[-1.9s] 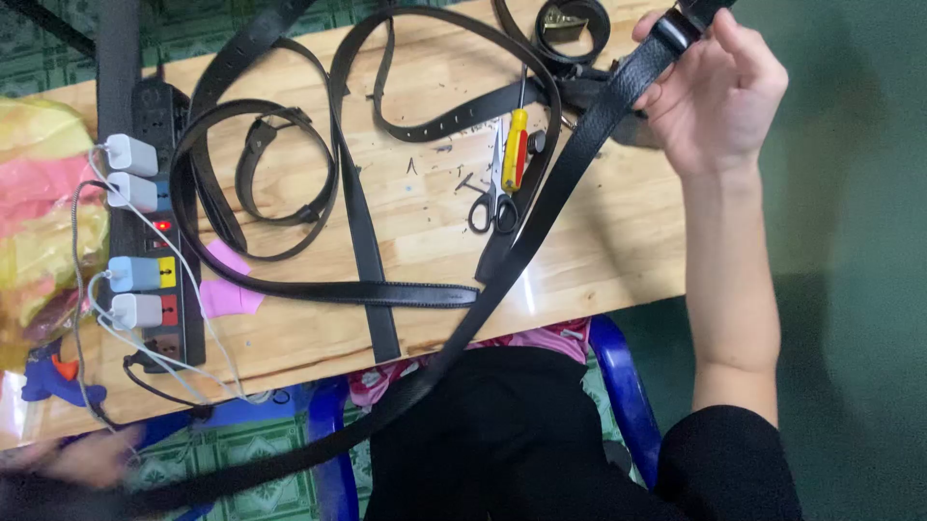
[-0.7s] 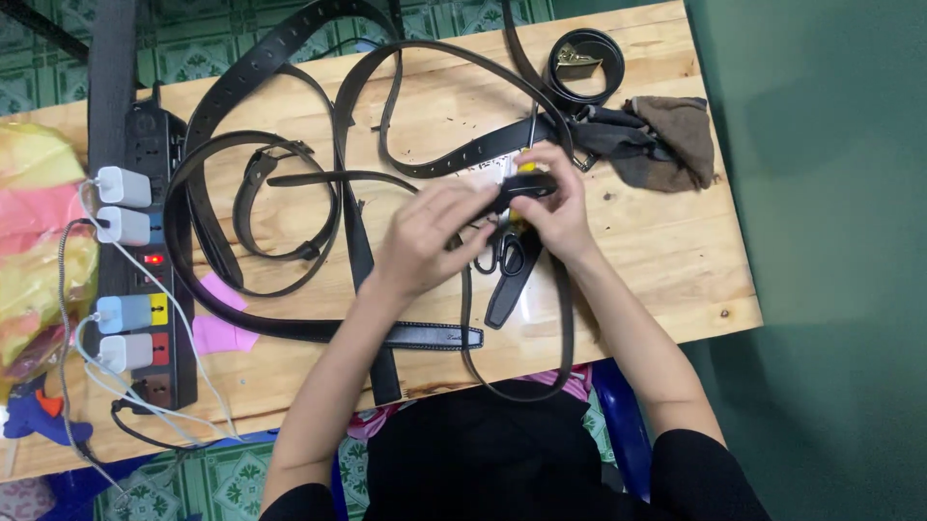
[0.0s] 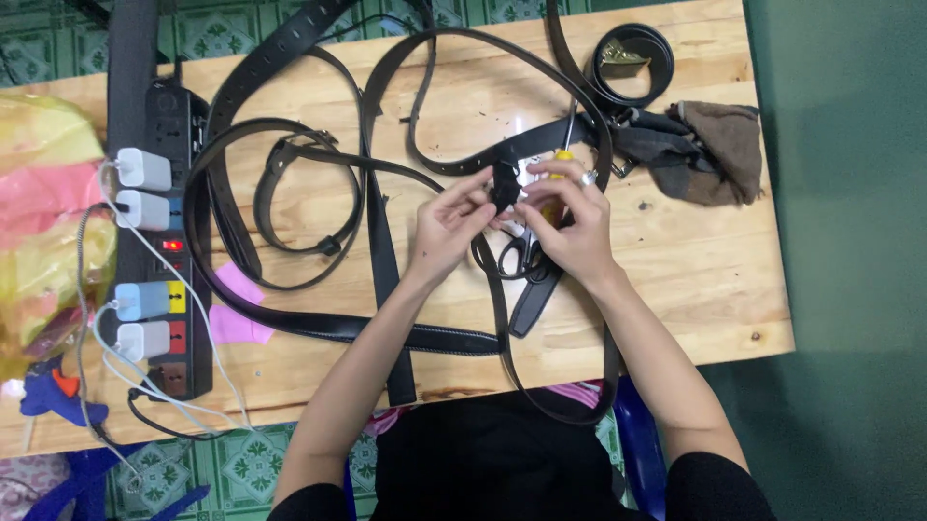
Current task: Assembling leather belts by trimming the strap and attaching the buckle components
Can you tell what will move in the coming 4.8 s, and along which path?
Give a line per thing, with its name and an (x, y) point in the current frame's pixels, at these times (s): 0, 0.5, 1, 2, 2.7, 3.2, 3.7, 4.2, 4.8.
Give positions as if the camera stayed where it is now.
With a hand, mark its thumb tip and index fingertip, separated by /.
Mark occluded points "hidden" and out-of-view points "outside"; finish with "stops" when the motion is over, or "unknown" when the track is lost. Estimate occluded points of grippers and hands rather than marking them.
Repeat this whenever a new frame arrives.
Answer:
black leather belt strap: (591, 418) (595, 410) (600, 417) (588, 441) (585, 448) (596, 438) (607, 421) (610, 427) (611, 434)
black belt buckle: (504, 184) (514, 183) (515, 199) (449, 168) (441, 171) (473, 179) (490, 177) (490, 177) (504, 192)
black-handled scissors: (523, 249) (523, 249) (523, 249) (512, 255) (533, 195) (556, 178) (559, 204) (562, 210) (558, 219)
left hand: (494, 209)/(489, 170) (509, 221)/(507, 192) (513, 230)/(504, 211) (448, 199)/(446, 168) (437, 199)/(441, 178) (465, 201)/(467, 178) (486, 196)/(483, 174) (488, 202)/(482, 179) (492, 206)/(493, 189)
right hand: (516, 203)/(524, 192) (514, 210)/(527, 199) (508, 229)/(523, 228) (525, 202)/(540, 196) (539, 180)/(554, 173) (570, 173)/(562, 172) (542, 201)/(543, 202) (553, 204)/(550, 208) (534, 212)/(534, 215)

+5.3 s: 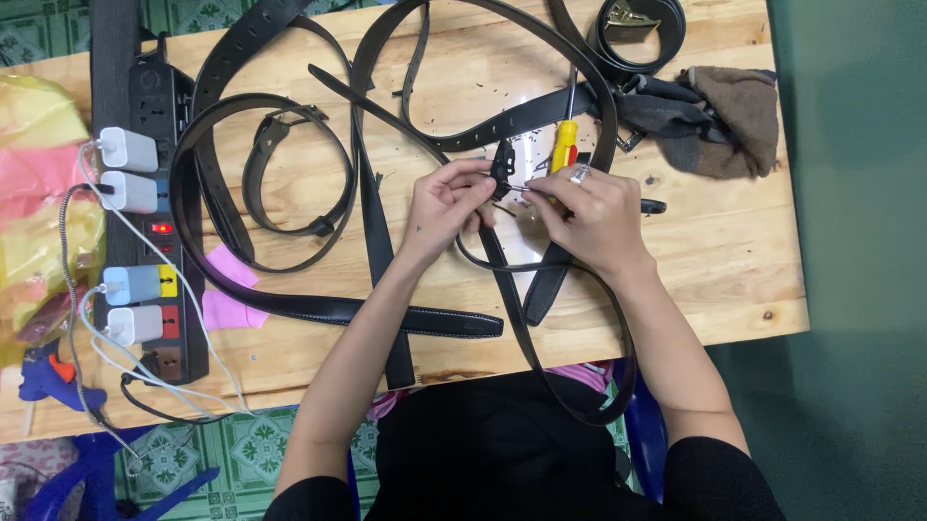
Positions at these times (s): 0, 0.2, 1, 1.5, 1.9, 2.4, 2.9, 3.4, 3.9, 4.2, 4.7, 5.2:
black leather belt strap: (613, 414) (612, 413) (615, 413) (617, 413) (616, 417) (613, 415) (612, 419) (609, 428) (610, 431) stops
black belt buckle: (501, 168) (507, 174) (523, 219) (521, 223) (507, 203) (499, 197) (478, 194) (463, 202) (456, 199) (446, 191) (450, 190) (462, 199)
black-handled scissors: (550, 192) (556, 198) (560, 224) (563, 225) (557, 217) (557, 215) (552, 218) (540, 222) (543, 218) (592, 198) (597, 204) (608, 207)
left hand: (492, 183)/(494, 165) (503, 195)/(502, 173) (509, 237)/(520, 217) (506, 241)/(519, 223) (510, 208)/(525, 201) (508, 205)/(509, 209) (489, 186)/(495, 193) (458, 179)/(466, 189) (440, 173)/(459, 183) (426, 163)/(448, 172) (434, 163)/(456, 170) (452, 170)/(472, 175)
right hand: (530, 187)/(532, 190) (532, 188)/(536, 201) (528, 235)/(532, 237) (527, 239)/(532, 238) (516, 231)/(526, 228) (513, 227)/(525, 230) (504, 217)/(518, 224) (494, 213)/(501, 223) (504, 205)/(505, 202) (543, 174)/(541, 173) (531, 175)/(528, 178) (476, 228)/(476, 218)

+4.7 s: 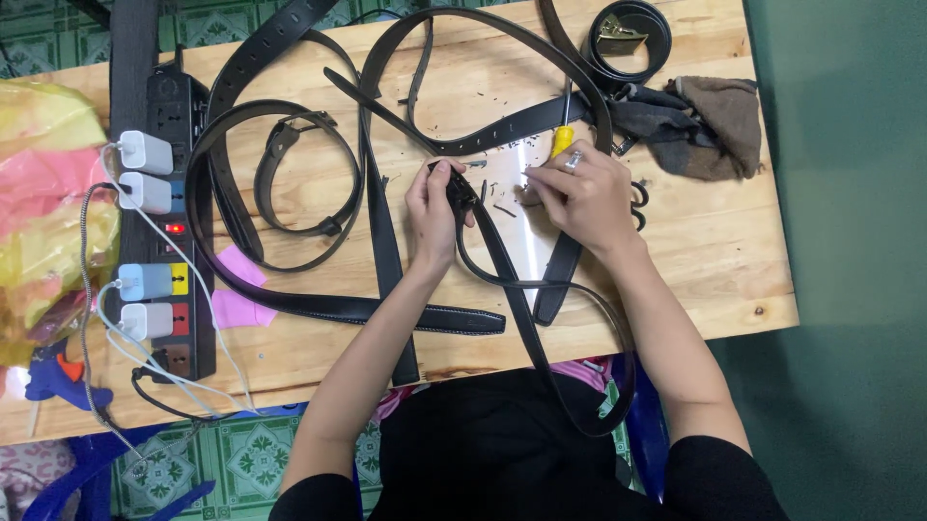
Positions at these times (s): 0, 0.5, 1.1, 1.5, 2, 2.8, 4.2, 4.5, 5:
black leather belt strap: (613, 421) (611, 418) (610, 417) (612, 419) (610, 419) (625, 405) (621, 401) (627, 398) (629, 395)
black belt buckle: (458, 188) (470, 196) (469, 200) (464, 199) (467, 198) (423, 168) (456, 192) stops
left hand: (443, 163)/(463, 171) (460, 169)/(479, 174) (453, 173)/(477, 186) (437, 179)/(467, 189) (440, 169)/(471, 172) (408, 148)/(425, 134) (546, 249)/(566, 238) (561, 253)/(588, 238) (571, 235)/(594, 237)
right hand: (533, 173)/(531, 177) (483, 223)/(483, 213) (479, 219)/(482, 227) (470, 228)/(474, 235) (474, 232)/(499, 211) (509, 212)/(509, 202) (536, 207)/(536, 201) (549, 198)/(548, 200) (551, 218)/(543, 200)

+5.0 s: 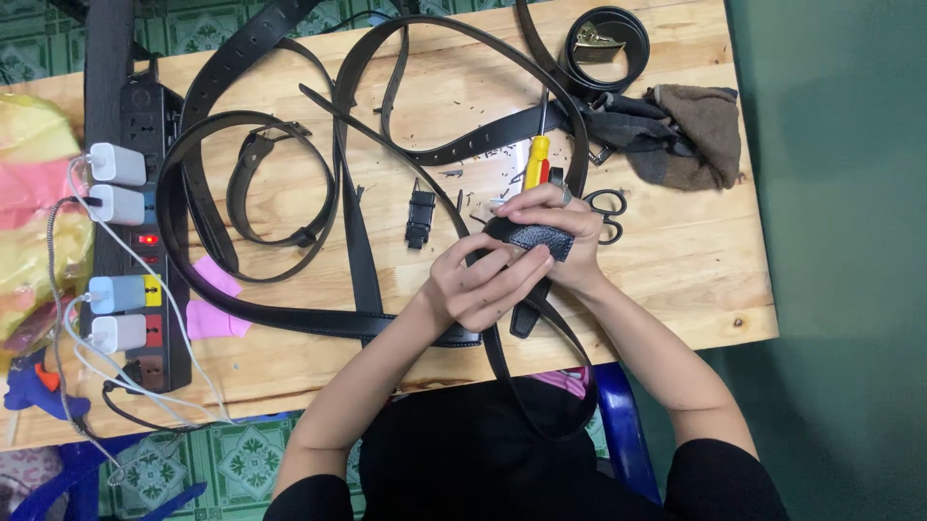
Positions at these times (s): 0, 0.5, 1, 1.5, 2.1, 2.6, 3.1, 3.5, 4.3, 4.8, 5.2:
black leather belt strap: (579, 426) (579, 431) (570, 437) (562, 442) (557, 444) (550, 455) (555, 444) (553, 437) (539, 434) (541, 433) (544, 442)
black-handled scissors: (603, 214) (603, 214) (603, 214) (603, 214) (531, 210) (570, 211) (526, 173) (477, 211) (458, 219) (463, 219) (492, 201)
left hand: (522, 261)/(548, 261) (499, 247)/(512, 235) (462, 216)/(472, 201) (465, 230)/(470, 215) (473, 241)/(464, 207) (456, 220)/(447, 196) (419, 193)/(447, 194) (412, 195)/(414, 168) (400, 195)/(393, 172) (417, 200)/(388, 165) (458, 166)/(432, 102)
right hand: (509, 240)/(502, 220) (490, 237)/(484, 187) (482, 210)/(478, 192) (486, 215)/(481, 215) (521, 200)/(521, 195) (592, 244)/(594, 217) (504, 221)/(501, 215) (464, 253)/(496, 226) (459, 266)/(490, 243) (465, 267)/(491, 247) (491, 260)/(484, 249)

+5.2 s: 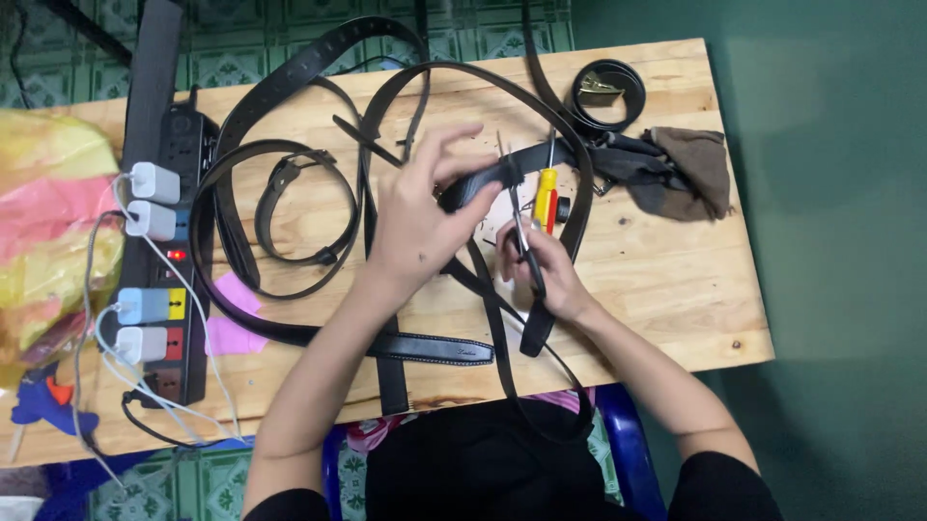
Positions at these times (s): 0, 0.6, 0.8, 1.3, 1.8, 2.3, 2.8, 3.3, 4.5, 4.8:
black leather belt strap: (577, 431) (593, 434) (528, 383) (566, 377) (560, 358) (563, 356) (564, 355) (562, 361) (560, 365) (565, 369)
left hand: (498, 184)/(481, 130) (464, 125)/(460, 135) (329, 13)/(332, 30) (454, 152)/(457, 151) (472, 153)/(473, 155) (477, 158)/(482, 157) (479, 160)/(485, 159) (487, 165)/(493, 166) (480, 161)/(488, 165) (486, 169)/(493, 171)
right hand: (519, 271)/(509, 264) (523, 243)/(501, 234) (528, 264)/(503, 247) (509, 254)/(493, 254) (499, 259)/(499, 264) stops

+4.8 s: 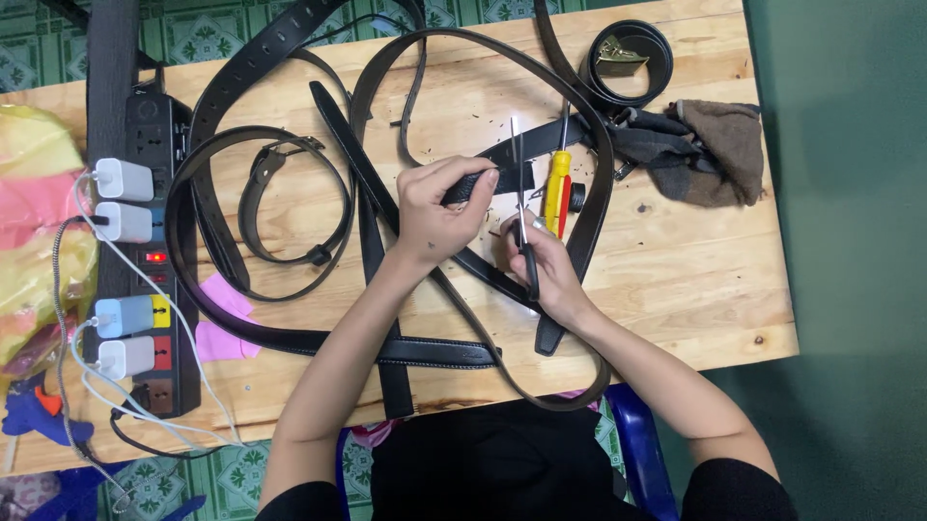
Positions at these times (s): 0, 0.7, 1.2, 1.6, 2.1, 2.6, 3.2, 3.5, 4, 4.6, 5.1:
black leather belt strap: (585, 399) (588, 398) (589, 399) (590, 400) (589, 403) (591, 407) (599, 419) (602, 422) (614, 440) (603, 460) (608, 483)
black belt buckle: (420, 279) (420, 279) (420, 279) (420, 279) (420, 279) (420, 279) (420, 279) (420, 279) (419, 269) (417, 258) (399, 293)
black-handled scissors: (521, 214) (518, 210) (522, 213) (521, 211) (523, 214) (521, 211) (512, 216) (513, 212) (501, 206) stops
left hand: (493, 166)/(501, 170) (490, 164)/(498, 167) (495, 170)/(504, 176) (491, 167)/(499, 171) (493, 173)/(505, 181) (489, 169)/(499, 174) (507, 183)/(502, 145) (499, 179)/(501, 149) (491, 174)/(518, 168) (411, 264)/(422, 259) (401, 294)/(395, 271)
right hand: (508, 258)/(510, 264) (502, 255)/(511, 264) (507, 257)/(510, 267) (502, 251)/(512, 266) (502, 248)/(511, 270) (502, 252)/(512, 272) (517, 229)/(541, 232) (516, 225)/(535, 219) (511, 247)/(518, 217) (583, 200)/(583, 175) (563, 199)/(559, 175)

